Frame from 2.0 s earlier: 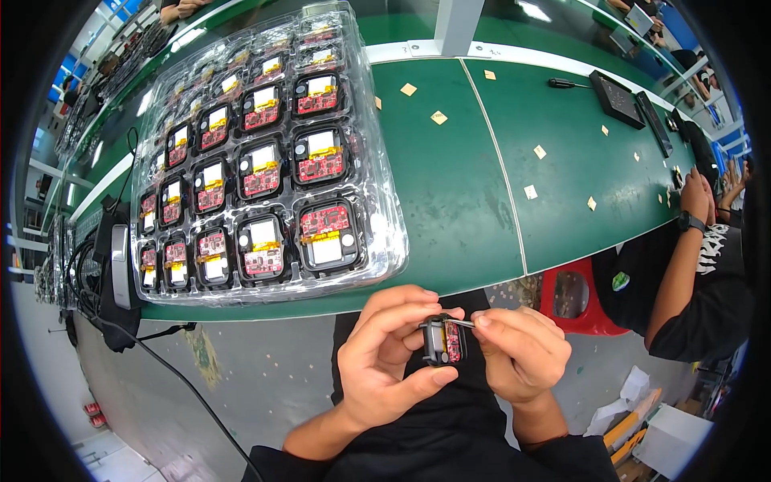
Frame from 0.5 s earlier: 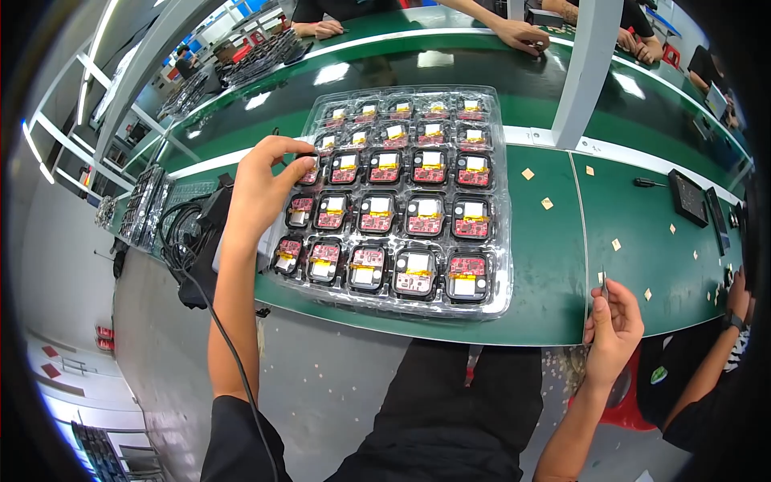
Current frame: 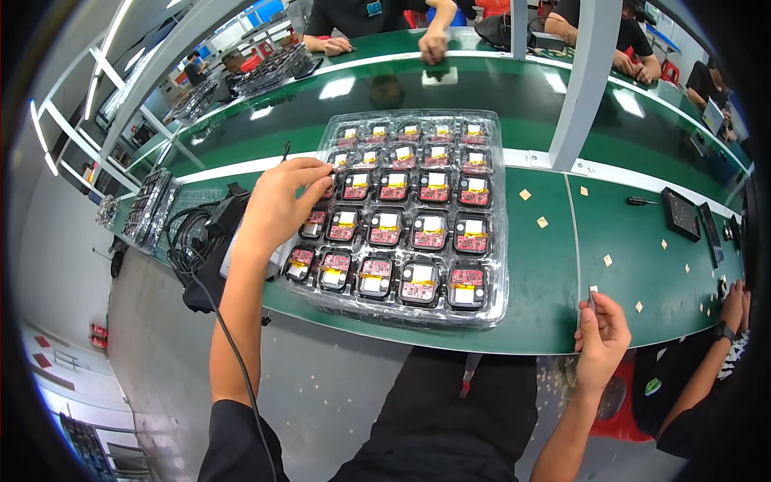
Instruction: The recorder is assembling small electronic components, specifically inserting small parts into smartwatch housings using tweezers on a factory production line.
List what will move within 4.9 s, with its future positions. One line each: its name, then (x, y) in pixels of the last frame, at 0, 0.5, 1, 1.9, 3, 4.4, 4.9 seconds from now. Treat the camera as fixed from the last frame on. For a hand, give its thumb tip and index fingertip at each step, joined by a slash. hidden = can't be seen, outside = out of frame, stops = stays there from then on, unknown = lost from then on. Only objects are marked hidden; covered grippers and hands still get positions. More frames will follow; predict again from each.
metal tweezers: (592, 301) (585, 296) (578, 360) (499, 380) stops
left hand: (326, 183)/(327, 169) (329, 186)/(330, 170) (416, 345)/(422, 328) (464, 387)/(481, 375) (471, 394)/(483, 380) (471, 396)/(484, 383) (475, 396)/(488, 386)
right hand: (587, 307)/(592, 293) (582, 305)/(586, 291) (565, 365)/(582, 348) (491, 386)/(497, 365) (493, 388)/(498, 370) stops

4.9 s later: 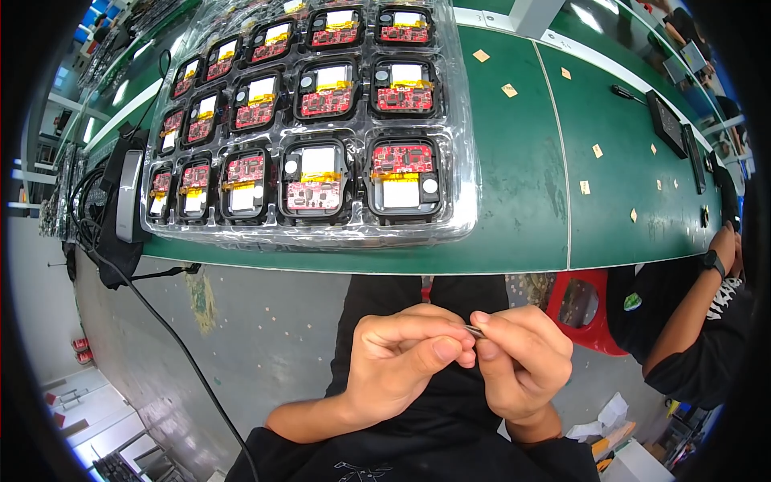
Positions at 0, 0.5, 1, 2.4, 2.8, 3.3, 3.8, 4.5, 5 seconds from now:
metal tweezers: (476, 330) (477, 332) (475, 328) (483, 316) (476, 322) (470, 323) (468, 319) (461, 325) (461, 332)
left hand: (444, 351)/(462, 334) (448, 351)/(457, 334) (448, 351)/(457, 334) (452, 350)/(466, 334) (434, 338)/(453, 321) (438, 341)/(453, 325) (440, 338)/(451, 320) (422, 329)/(408, 303) (422, 332)/(405, 304)

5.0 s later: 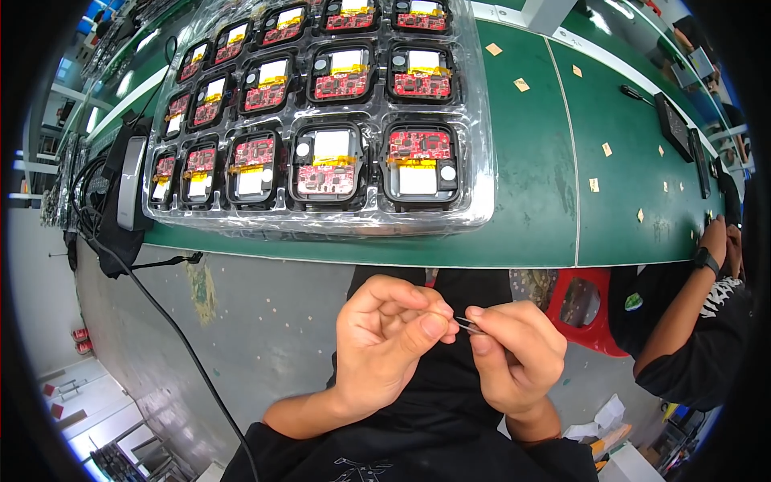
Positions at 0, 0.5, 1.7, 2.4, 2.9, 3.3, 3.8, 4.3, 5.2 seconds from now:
metal tweezers: (470, 325) (462, 333) (465, 343) (461, 344) (596, 252) (644, 204) (515, 347) (477, 305) (477, 294)
black smartwatch housing with red circuit board: hidden hidden (659, 176) (659, 176) (659, 176) (642, 180) (479, 321) (453, 319) (454, 343)
left hand: (431, 325)/(414, 296) (431, 327)/(421, 303) (433, 336)/(432, 315) (434, 331)/(437, 310) (375, 310)/(399, 356) (429, 340)/(446, 360) (465, 353)/(464, 271) (444, 357)/(445, 278) (458, 362)/(458, 312)
right hand: (470, 328)/(473, 311) (459, 338)/(463, 318) (460, 342)/(465, 325) (475, 340)/(464, 327) (626, 221)/(644, 208) (634, 194)/(645, 186) (479, 353)/(506, 314) (480, 311)/(494, 300) (475, 308)/(486, 293)

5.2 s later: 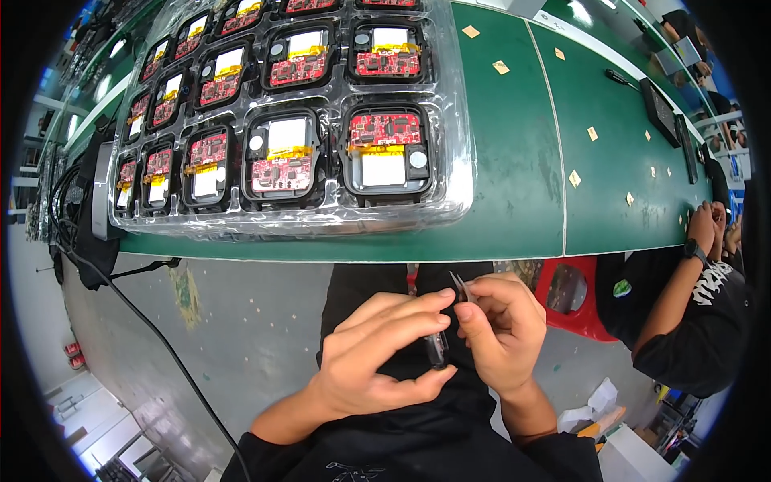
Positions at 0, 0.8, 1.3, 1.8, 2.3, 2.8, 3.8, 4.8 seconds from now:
metal tweezers: (460, 289) (449, 300) (453, 319) (461, 304) (432, 313) (436, 316) (444, 308) (538, 201)
black smartwatch housing with red circuit board: (436, 346) (419, 346) (409, 347) (382, 329) (401, 327) (410, 329) (425, 321) (272, 326)
left hand: (443, 362)/(440, 311) (424, 327)/(421, 310) (415, 375)/(408, 310) (357, 356)/(387, 292) (389, 365)/(399, 283) (400, 366)/(408, 283) (424, 350)/(420, 278) (207, 393)/(253, 204)
right hand: (458, 304)/(469, 288) (452, 315)/(465, 300) (454, 324)/(463, 308) (459, 316)/(457, 300) (438, 325)/(447, 304) (440, 323)/(449, 309) (450, 312)/(460, 302) (540, 209)/(541, 199)

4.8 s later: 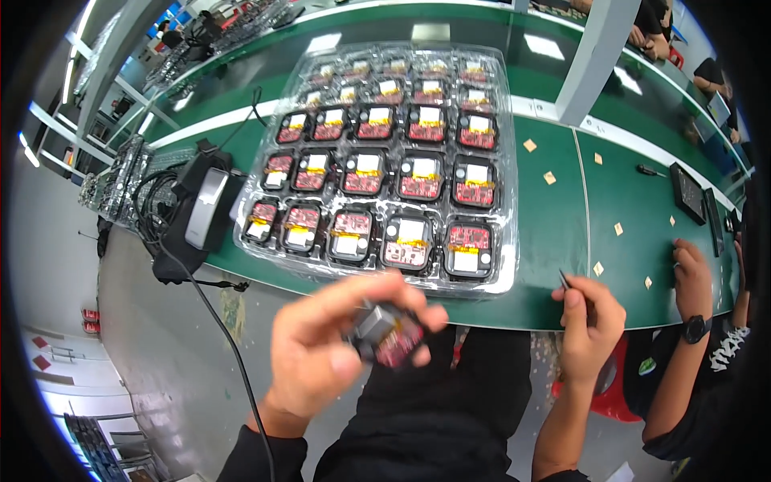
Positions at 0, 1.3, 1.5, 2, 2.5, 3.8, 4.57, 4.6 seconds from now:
metal tweezers: (565, 283) (652, 275) (639, 292) (596, 341) (528, 395) (496, 358) stops
black smartwatch housing with red circuit board: (388, 335) hidden hidden (318, 89) (318, 89) hidden hidden hidden
black smartwatch housing with red circuit board: hidden (682, 246) (674, 250) (613, 263) (493, 373) (474, 362) stops
left hand: (354, 359)/(389, 263) (296, 88)/(299, 85) (295, 84)/(298, 74) (453, 398)/(467, 389) (462, 343)/(506, 367) (474, 395)/(473, 334) stops
right hand: (566, 289)/(568, 282) (648, 264)/(655, 254) (665, 264)/(676, 261) (604, 274)/(619, 268) (517, 382)/(505, 347) (505, 364)/(509, 355) (499, 366)/(502, 355) (499, 366)/(501, 356)

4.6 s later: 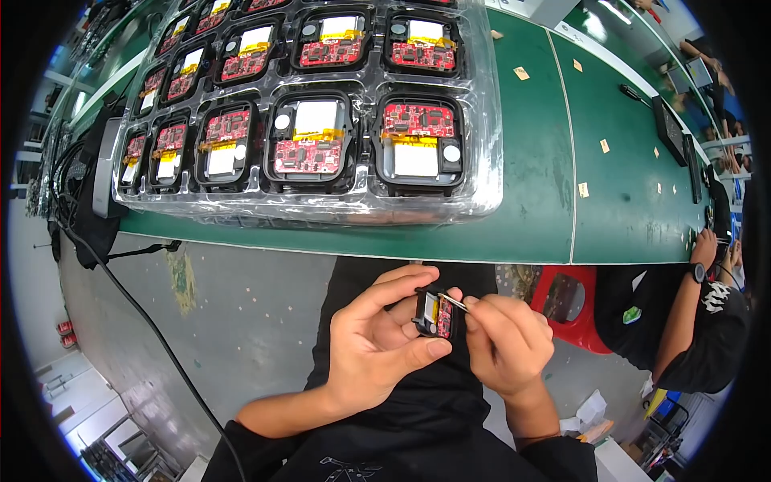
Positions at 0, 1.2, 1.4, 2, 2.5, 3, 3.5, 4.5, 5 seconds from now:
metal tweezers: (458, 302) (560, 191) (555, 191) (556, 201) (558, 209) stops
black smartwatch housing with red circuit board: (436, 316) outside outside hidden hidden hidden outside stops
left hand: (444, 355)/(431, 278) outside outside outside (236, 5)/outside (232, 7)/outside (220, 5)/outside (445, 214)/(384, 21) (429, 195)/(385, 37)
right hand: (469, 314)/(472, 302) (565, 201)/(559, 190) (561, 202)/(555, 192) (556, 207)/(555, 193) (550, 207)/(549, 189) stops

